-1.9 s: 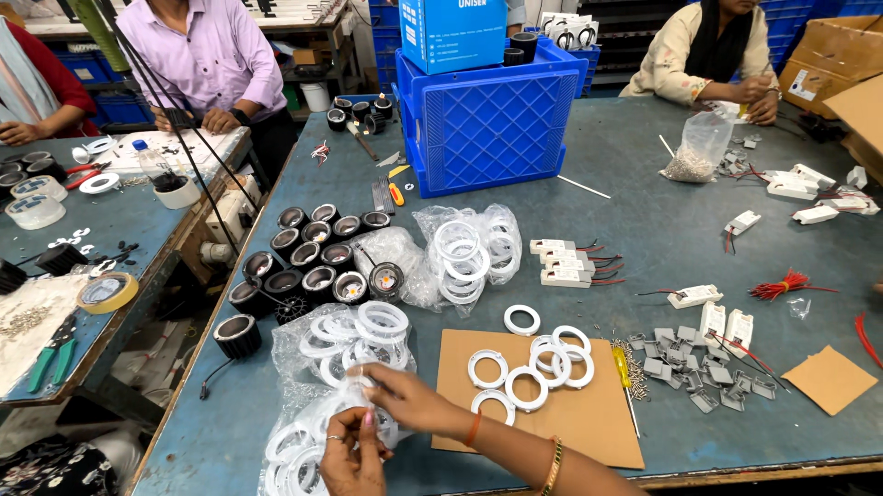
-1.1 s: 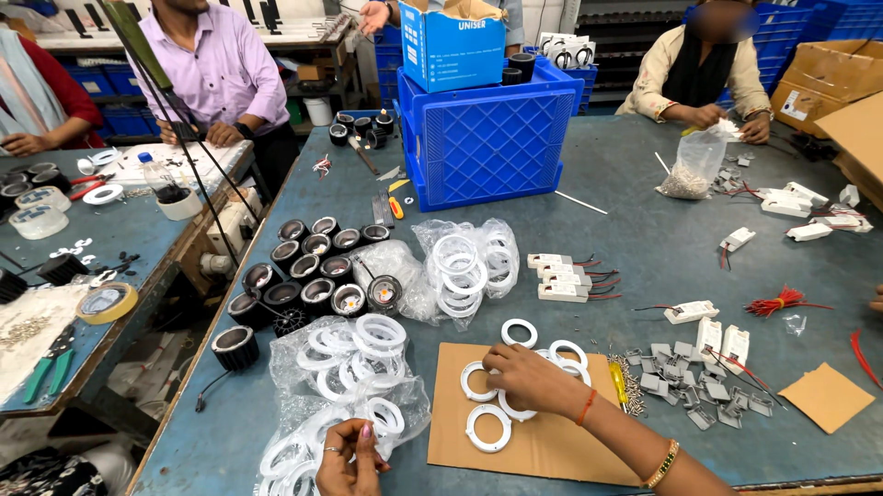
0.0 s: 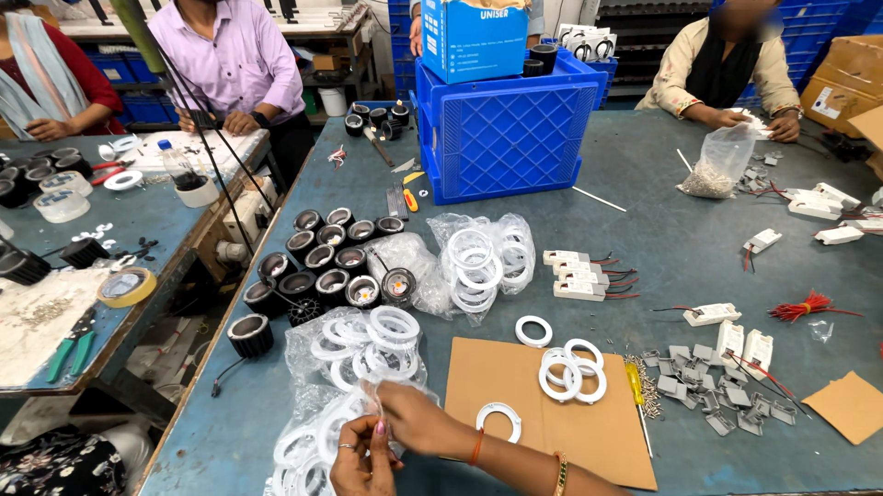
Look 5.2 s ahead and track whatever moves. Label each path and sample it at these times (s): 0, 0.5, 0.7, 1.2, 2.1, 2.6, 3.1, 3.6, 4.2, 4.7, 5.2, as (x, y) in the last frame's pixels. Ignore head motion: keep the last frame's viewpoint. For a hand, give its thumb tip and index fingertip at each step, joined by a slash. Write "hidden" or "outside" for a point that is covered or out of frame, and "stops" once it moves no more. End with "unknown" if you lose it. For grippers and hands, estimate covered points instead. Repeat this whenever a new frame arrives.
clear plastic bag of white rings: (328, 444) (345, 441) (344, 435) (350, 427) (346, 446) (332, 450) (348, 432) (355, 426) (334, 449) (348, 432) (351, 428)
white plastic ring: (534, 331) (534, 331) (534, 331) (534, 331) (534, 331) (534, 331) (534, 331) (534, 331) (534, 331) (527, 331) (500, 370)
white plastic ring: (559, 378) (559, 378) (554, 375) (576, 345) (545, 358) hidden hidden hidden hidden hidden hidden
white plastic ring: (586, 382) (585, 381) (585, 380) (584, 379) (569, 359) (581, 358) (571, 361) (561, 363) hidden hidden hidden
right hand: (375, 409)/(360, 389) (519, 359)/(509, 353) (556, 387)/(551, 377) (581, 379)/(576, 359) (548, 380)/(551, 367) (389, 401)/(382, 408) (538, 362)/(535, 344) (560, 387)/(554, 367) (380, 426)/(378, 424) (515, 349)/(521, 338) (516, 398)/(510, 388)

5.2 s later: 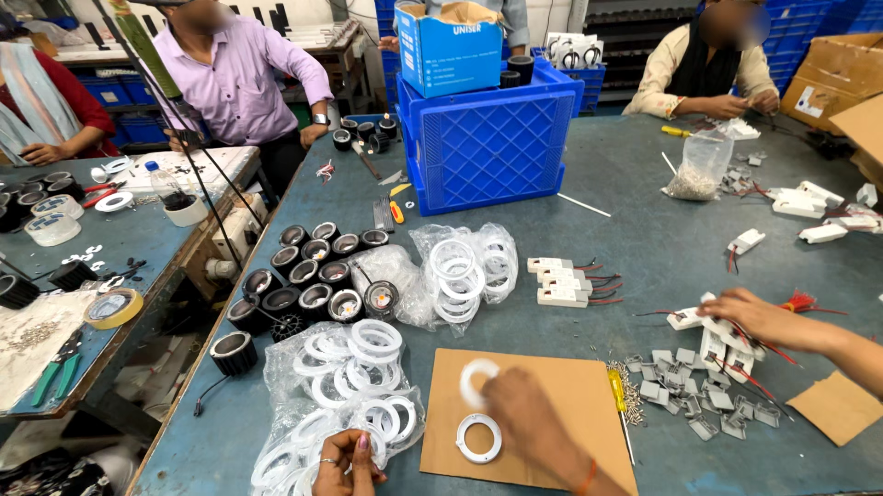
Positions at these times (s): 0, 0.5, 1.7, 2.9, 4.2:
clear plastic bag of white rings: (331, 444) (336, 443) (333, 441) (376, 445) (393, 464)
white plastic ring: (479, 382) (478, 426) hidden hidden hidden
left hand: (362, 440)/(363, 439) (366, 438)/(368, 437) (323, 445)/(328, 440) (323, 434)/(333, 418) (370, 409)/(381, 413)
right hand: (494, 410)/(489, 400) (480, 461)/(476, 435) (382, 421)/(395, 396) (405, 388)/(397, 382) (387, 405)/(391, 413)

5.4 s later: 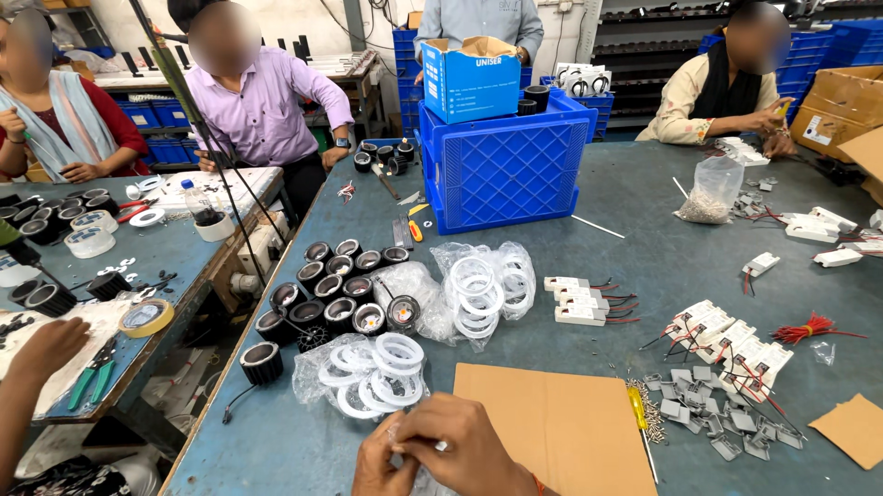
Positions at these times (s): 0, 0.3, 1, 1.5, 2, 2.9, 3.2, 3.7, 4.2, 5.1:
clear plastic bag of white rings: (425, 477) (424, 469) (407, 471) (400, 469) (398, 468) (401, 465) (410, 470) (421, 465) (421, 468) (408, 465)
left hand: (418, 448)/(426, 424) (401, 434)/(415, 428) (394, 431)/(409, 433) (387, 436)/(395, 427) (378, 437)/(394, 449) (375, 447)/(381, 429) (374, 442)/(382, 439) (381, 456)/(386, 447) (386, 442)/(377, 442) (397, 486)/outside
right hand: (399, 443)/(400, 432) (417, 434)/(410, 418) (401, 454)/(398, 415) (395, 458)/(405, 437) (408, 449)/(400, 435) (400, 456)/(404, 442) (399, 441)/(401, 442) (404, 438)/(396, 435) (402, 431)/(403, 436) (413, 422)/(419, 426)

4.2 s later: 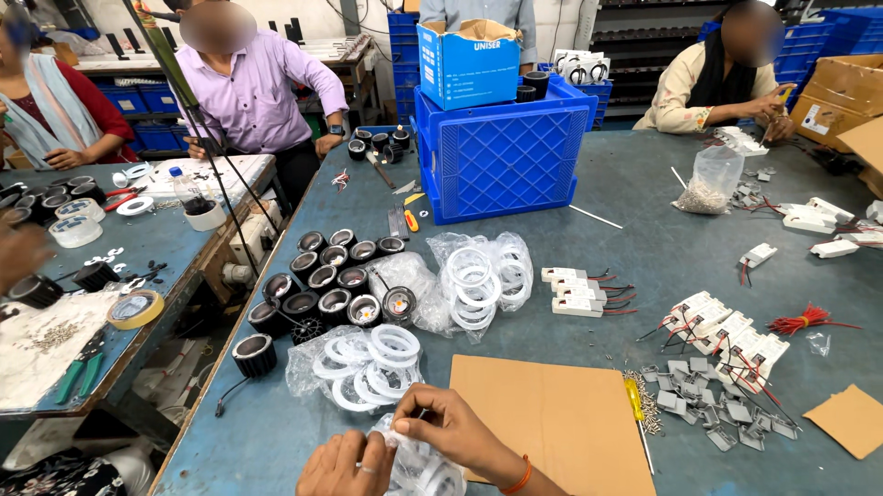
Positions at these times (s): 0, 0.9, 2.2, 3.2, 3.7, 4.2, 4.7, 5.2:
clear plastic bag of white rings: (418, 463) (405, 458) (408, 464) (423, 450) (412, 460) (278, 466) (278, 408) (290, 390)
left hand: (383, 437)/(373, 437) (394, 479)/outside (399, 483)/(398, 495) (403, 445)/(387, 424) (396, 450)/(369, 423) (301, 455)/(228, 446) (287, 408)/(236, 377) (294, 368)/(273, 338)
right hand: (399, 426)/(400, 431) (410, 417)/(417, 420) (427, 465)/(420, 468) (494, 410)/(492, 404) (504, 425)/(502, 420) (509, 426)/(508, 422) (503, 427)/(501, 420) (501, 424)/(499, 416)

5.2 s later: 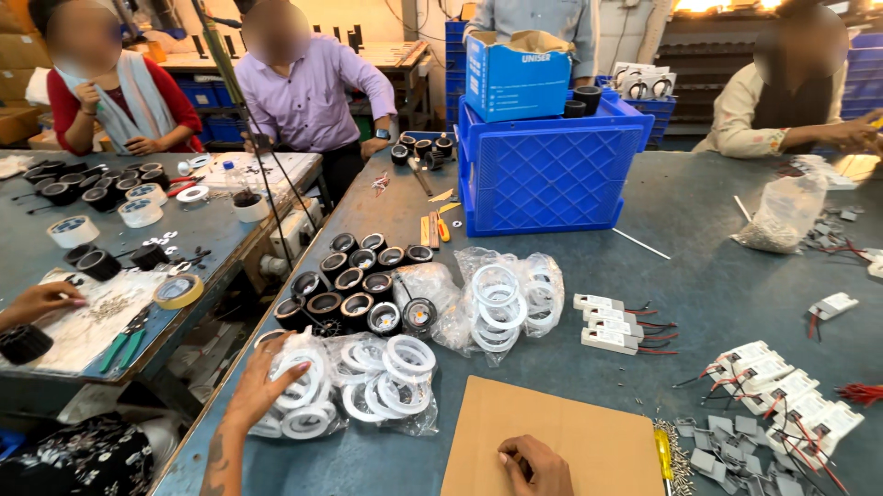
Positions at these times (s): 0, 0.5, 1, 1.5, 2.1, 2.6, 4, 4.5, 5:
clear plastic bag of white rings: (299, 389) (299, 389) (281, 386) stops
left hand: (305, 368)/(290, 335) (315, 362)/(290, 329) (400, 377)/(392, 348) (507, 438)/(509, 427) (502, 432)/(503, 424) (500, 433)/(505, 427) (492, 423)/(494, 418) (504, 433)/(499, 434) (504, 437)/(502, 435)
right hand: (507, 455)/(506, 446) (507, 459)/(506, 449) (507, 458)/(507, 453) (512, 463)/(516, 456) (503, 459)/(508, 451) (502, 460)/(506, 453) (465, 354)/(463, 323) (478, 382)/(475, 375) (483, 383)/(479, 379)

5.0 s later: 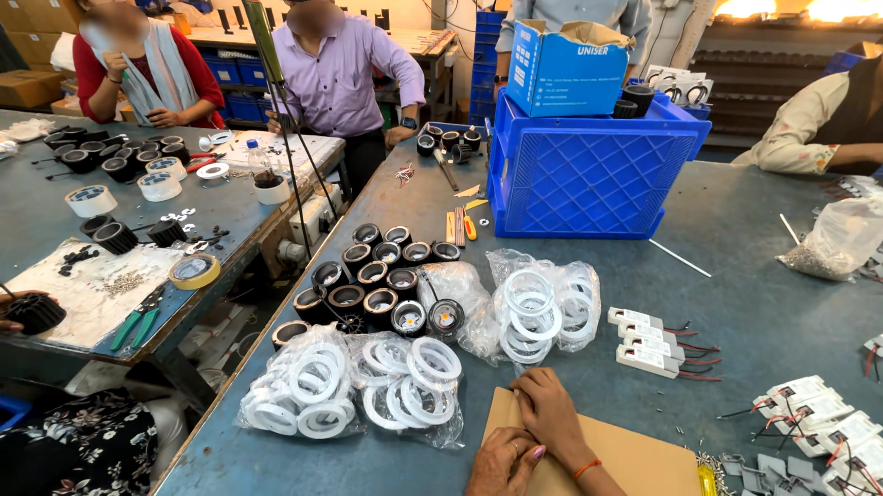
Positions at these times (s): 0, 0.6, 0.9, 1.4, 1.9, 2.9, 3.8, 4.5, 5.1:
left hand: (540, 452)/(536, 448) (538, 448)/(535, 446) (538, 449)/(535, 446) (536, 446)/(532, 444) (535, 445)/(530, 446) (532, 441)/(532, 444) (532, 428)/(536, 432) (521, 429)/(528, 435) (520, 429)/(527, 437)

